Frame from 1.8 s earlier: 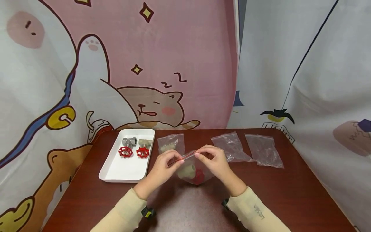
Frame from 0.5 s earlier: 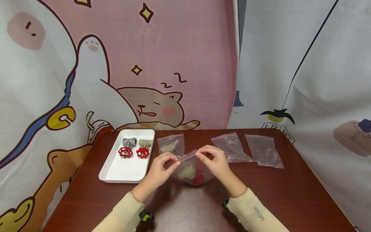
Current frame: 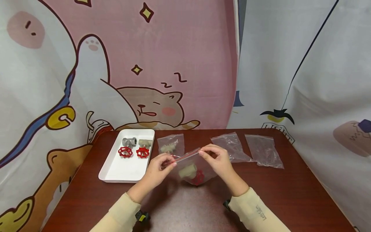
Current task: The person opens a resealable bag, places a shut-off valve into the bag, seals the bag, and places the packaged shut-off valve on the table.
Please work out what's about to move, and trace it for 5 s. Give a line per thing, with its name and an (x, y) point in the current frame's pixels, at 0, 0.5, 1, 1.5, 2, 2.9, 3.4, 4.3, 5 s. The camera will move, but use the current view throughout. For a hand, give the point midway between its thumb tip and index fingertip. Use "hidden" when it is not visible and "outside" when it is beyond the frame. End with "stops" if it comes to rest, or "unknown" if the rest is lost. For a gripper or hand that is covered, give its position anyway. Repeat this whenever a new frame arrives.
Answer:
clear zip bag containing a red-handled valve: (192, 168) (192, 168) (192, 167) (192, 167) (192, 167) (192, 167) (193, 166) (196, 161) (203, 153)
left hand: (180, 165) (180, 164) (176, 165) (176, 165) (175, 163) (144, 153) (111, 158) (106, 166) (106, 166)
right hand: (203, 153) (204, 153) (205, 152) (207, 151) (204, 159) (204, 162) (204, 162) (205, 156) (213, 147)

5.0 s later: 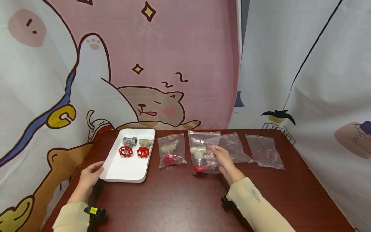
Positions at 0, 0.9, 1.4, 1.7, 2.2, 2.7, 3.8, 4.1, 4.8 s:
clear zip bag containing a red-handled valve: (204, 153) (197, 147) stops
clear resealable plastic bag: (232, 149) (232, 149) (232, 149) (232, 149) (232, 149) (232, 149) (232, 149) (231, 148) (230, 139)
right hand: (214, 148) (207, 142) (207, 143) (208, 143) (212, 139) (223, 136) (245, 150) (246, 148) (243, 135)

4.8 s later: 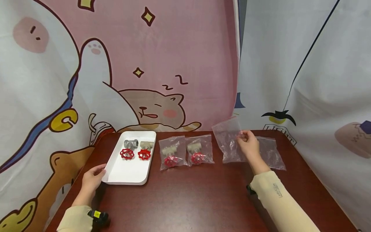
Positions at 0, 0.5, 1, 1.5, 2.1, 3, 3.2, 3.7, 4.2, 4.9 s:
clear resealable plastic bag: (231, 140) (218, 143) (202, 159) (196, 167) (194, 166) (197, 170) (197, 169) (197, 171) stops
left hand: (108, 169) (111, 157) (161, 156) (177, 162) (179, 171) (184, 173) (185, 172) (184, 171) (178, 169) (176, 167)
right hand: (244, 137) (232, 136) (215, 148) (206, 156) (204, 153) (191, 157) (193, 157) (196, 157) (201, 160) (204, 156)

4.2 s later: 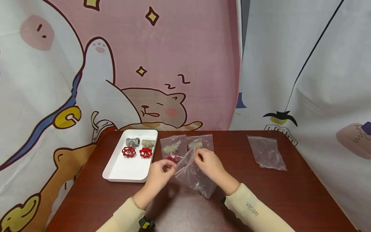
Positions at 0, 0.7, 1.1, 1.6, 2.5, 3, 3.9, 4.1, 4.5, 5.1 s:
clear resealable plastic bag: (198, 173) (197, 171) (196, 170) (194, 167) (194, 168) (194, 166) (193, 163) stops
left hand: (179, 167) (177, 166) (178, 163) (182, 159) (185, 164) (190, 165) (176, 158) (163, 147) (150, 139) (147, 144)

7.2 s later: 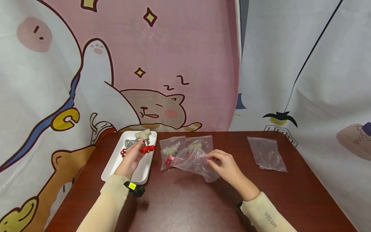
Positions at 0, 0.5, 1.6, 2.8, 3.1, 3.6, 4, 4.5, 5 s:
beige shut-off valve with red handwheel: (145, 140) (145, 138) (165, 144) (178, 152) (179, 154) (183, 157) (182, 157) (184, 160) (185, 161)
left hand: (147, 140) (147, 137) (169, 145) (180, 151) (182, 153) (184, 156) (185, 157) (187, 158) (187, 160)
right hand: (210, 160) (210, 160) (205, 157) (203, 156) (199, 157) (196, 153) (198, 151) stops

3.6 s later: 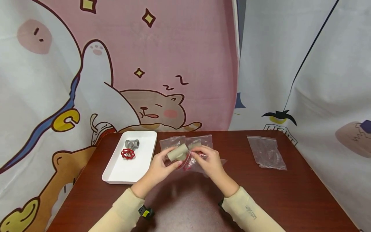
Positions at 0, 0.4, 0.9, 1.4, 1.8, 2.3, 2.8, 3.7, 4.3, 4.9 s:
clear resealable plastic bag: (200, 161) (200, 161) (198, 162) (197, 163) (196, 167) stops
beige shut-off valve with red handwheel: (182, 156) (182, 156) (184, 159) (184, 160) (186, 161) (192, 173) stops
left hand: (184, 155) (185, 156) (186, 157) (187, 159) (186, 158) (182, 162) stops
right hand: (195, 153) (198, 150) (198, 149) (200, 150) (201, 150) (203, 150) (201, 152) stops

